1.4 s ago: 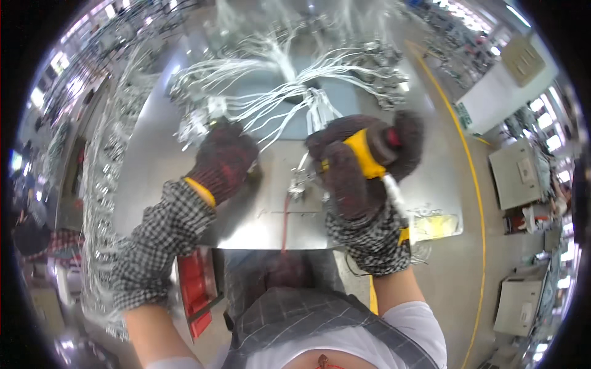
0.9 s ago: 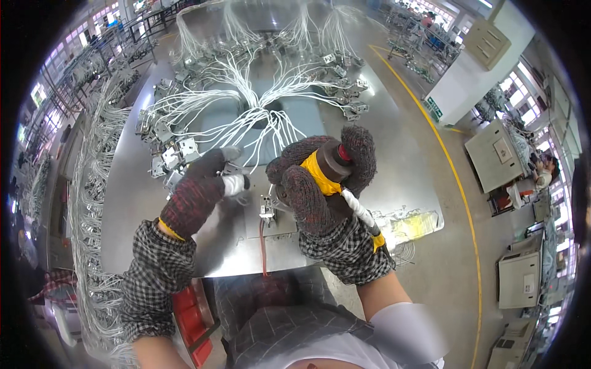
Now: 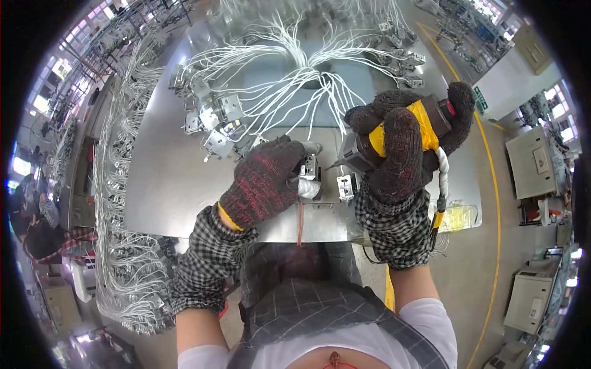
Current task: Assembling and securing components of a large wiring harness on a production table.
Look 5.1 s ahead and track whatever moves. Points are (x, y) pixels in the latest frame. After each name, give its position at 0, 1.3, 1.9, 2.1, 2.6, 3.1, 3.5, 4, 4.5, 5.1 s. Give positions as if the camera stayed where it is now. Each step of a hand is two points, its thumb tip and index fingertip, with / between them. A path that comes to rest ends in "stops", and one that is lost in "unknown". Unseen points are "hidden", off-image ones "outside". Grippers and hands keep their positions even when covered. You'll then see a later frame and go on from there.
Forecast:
electric screwdriver with yellow tape: (406, 131) (386, 142) (390, 143) (390, 141) (412, 132) (397, 141) (392, 141) (390, 143) (431, 129) (392, 144)
metal switch with white lead: (309, 168) (333, 180) (333, 180) (333, 180) (333, 180) (333, 180) (333, 180) (333, 180) hidden hidden
metal switch with white lead: hidden (256, 148) (294, 164) (299, 173) (312, 165) (316, 171) (314, 169) (314, 169) (314, 169) hidden
metal switch with white lead: hidden hidden hidden hidden hidden (258, 151) (258, 151) (285, 168) (326, 168) (316, 170)
left hand: (314, 187)/(312, 149) (244, 97)/(239, 72) (307, 183)/(293, 152) (306, 193)/(298, 160) (323, 189)/(311, 151) (327, 193)/(314, 155) (270, 161)/(271, 120) (300, 190)/(289, 157) (335, 196)/(321, 147) (320, 190)/(308, 146)
right hand: (398, 113)/(452, 80) (351, 134)/(433, 85) (355, 138)/(432, 88) (360, 131)/(436, 84) (412, 112)/(470, 88) (365, 136)/(425, 87) (351, 137)/(417, 86) (349, 138)/(430, 90) (436, 104)/(476, 88) (359, 135)/(436, 92)

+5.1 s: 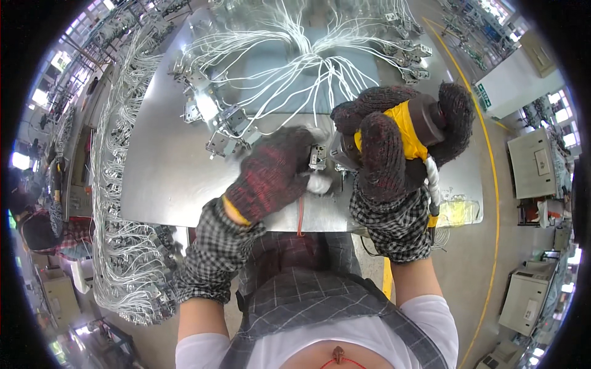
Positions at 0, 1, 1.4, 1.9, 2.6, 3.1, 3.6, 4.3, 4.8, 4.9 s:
electric screwdriver with yellow tape: (399, 131) (416, 122) (395, 129) (395, 131) (391, 133) (426, 120) (411, 124) (398, 131) stops
metal switch with white lead: (318, 157) (351, 163) hidden hidden hidden hidden hidden hidden hidden hidden
metal switch with white lead: hidden (240, 119) (240, 119) (252, 131) (284, 152) (305, 146) (318, 157) stops
metal switch with white lead: hidden hidden hidden hidden hidden hidden hidden (264, 142) (266, 149) (271, 151)
left hand: (320, 178)/(310, 133) (328, 181)/(316, 138) (319, 173)/(310, 131) (250, 131)/(247, 102) (290, 174)/(290, 135) (310, 168)/(309, 128) (318, 180)/(309, 142) (250, 153)/(268, 122) (253, 161)/(261, 132) (262, 163)/(266, 136)
right hand: (364, 120)/(446, 81) (421, 100)/(475, 78) (364, 118)/(445, 73) (357, 121)/(407, 79) (347, 128)/(394, 89) (427, 104)/(473, 85) (394, 112)/(458, 78) (361, 123)/(450, 79) (362, 117)/(431, 78) (355, 115)/(411, 72)

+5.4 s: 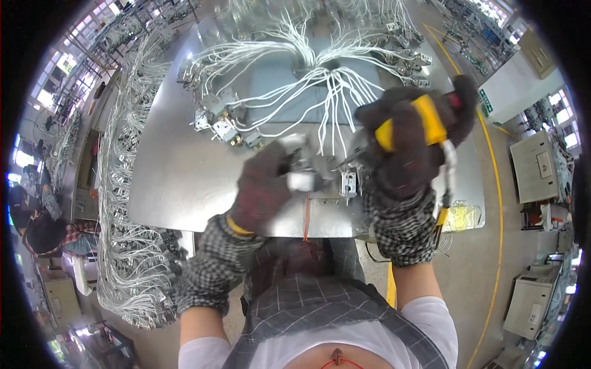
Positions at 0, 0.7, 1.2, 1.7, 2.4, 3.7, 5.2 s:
electric screwdriver with yellow tape: (413, 125) (400, 135) (394, 136) (394, 136) (419, 124) (393, 132) (396, 136)
metal switch with white lead: (300, 161) (324, 166) (321, 169) (321, 169) (321, 169) hidden hidden
left hand: (320, 173)/(306, 139) (328, 185)/(319, 147) (270, 172)/(280, 142) (288, 164)/(290, 143) (316, 182)/(310, 144) (264, 137)/(265, 114) (324, 172)/(316, 130)
right hand: (403, 106)/(462, 73) (372, 123)/(429, 87) (354, 128)/(396, 82) (358, 130)/(405, 87) (410, 103)/(461, 80) (387, 114)/(394, 86) (374, 133)/(409, 84)

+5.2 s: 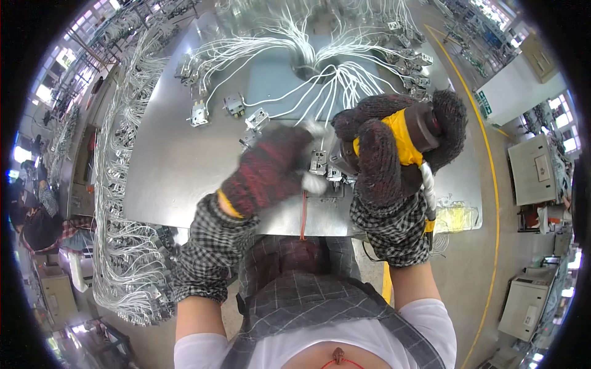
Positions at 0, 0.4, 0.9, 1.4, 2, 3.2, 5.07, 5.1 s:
electric screwdriver with yellow tape: (395, 137) (397, 137) (440, 127) (411, 130) (395, 136) (402, 138) stops
left hand: (321, 170)/(314, 128) (282, 131)/(280, 106) (330, 177)/(330, 142) (329, 184)/(319, 147) (287, 172)/(287, 148) (309, 186)/(306, 137) (302, 175)/(312, 132) (288, 165)/(299, 125)
right hand: (373, 133)/(409, 84) (408, 132)/(375, 98) (444, 107)/(489, 94) (394, 114)/(461, 80) (354, 125)/(430, 82) (368, 127)/(428, 83) (390, 120)/(427, 95) (387, 120)/(420, 94)

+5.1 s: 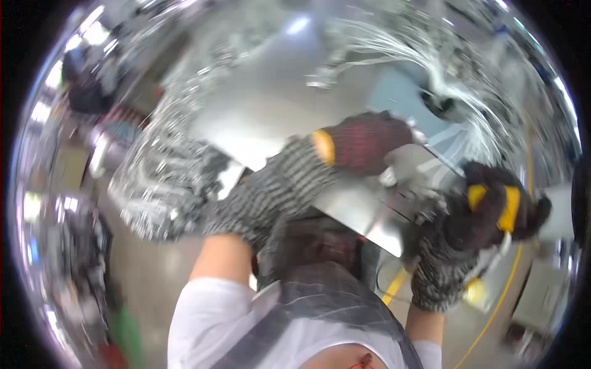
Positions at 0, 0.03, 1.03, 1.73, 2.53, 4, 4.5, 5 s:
electric screwdriver with yellow tape: (494, 205) (495, 205) (506, 201) (493, 205) (534, 228) (525, 242) (520, 232) (513, 219)
bundle of white leads with metal switches: (480, 146) (480, 146) (480, 146) (480, 146) (480, 146) (160, 249) (117, 242) (148, 201)
left hand: (391, 184)/(415, 154) (381, 169)/(406, 140) (408, 198)/(411, 161) (411, 208)/(426, 167) (427, 185)/(434, 154) (68, 232)/(77, 208) (84, 205)/(89, 201) (96, 154)/(89, 157)
right hand: (493, 185)/(522, 182) (491, 183)/(519, 179) (511, 187)/(549, 191) (497, 179)/(535, 190) (552, 233)/(561, 216) (544, 243)/(543, 233) unknown

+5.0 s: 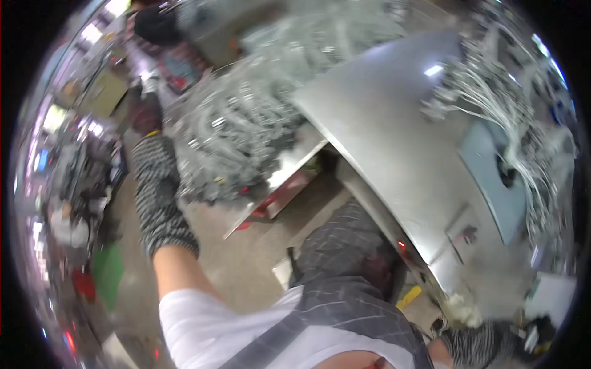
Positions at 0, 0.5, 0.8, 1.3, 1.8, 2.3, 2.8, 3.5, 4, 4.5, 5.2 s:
electric screwdriver with yellow tape: (529, 290) (529, 276) (530, 275) (527, 269) (525, 265) (523, 262) (523, 261) (528, 354) (551, 269) (542, 268) (534, 270)
bundle of white leads with metal switches: (466, 90) (466, 90) (463, 81) (459, 158) (488, 145) stops
metal switch with white lead: hidden hidden hidden (478, 218) (478, 215) (478, 215) (478, 215) (484, 225) (488, 230) (487, 239) (509, 246)
left hand: (158, 77)/(145, 78) (498, 142)/(512, 126) (498, 146)/(498, 132) (514, 172)/(505, 148) (478, 93)/(469, 72) (495, 81)/(483, 57) (490, 82)/(484, 59) (443, 225)/(449, 219) (473, 240)/(484, 218) (470, 252)/(484, 226) (457, 163)/(483, 159)

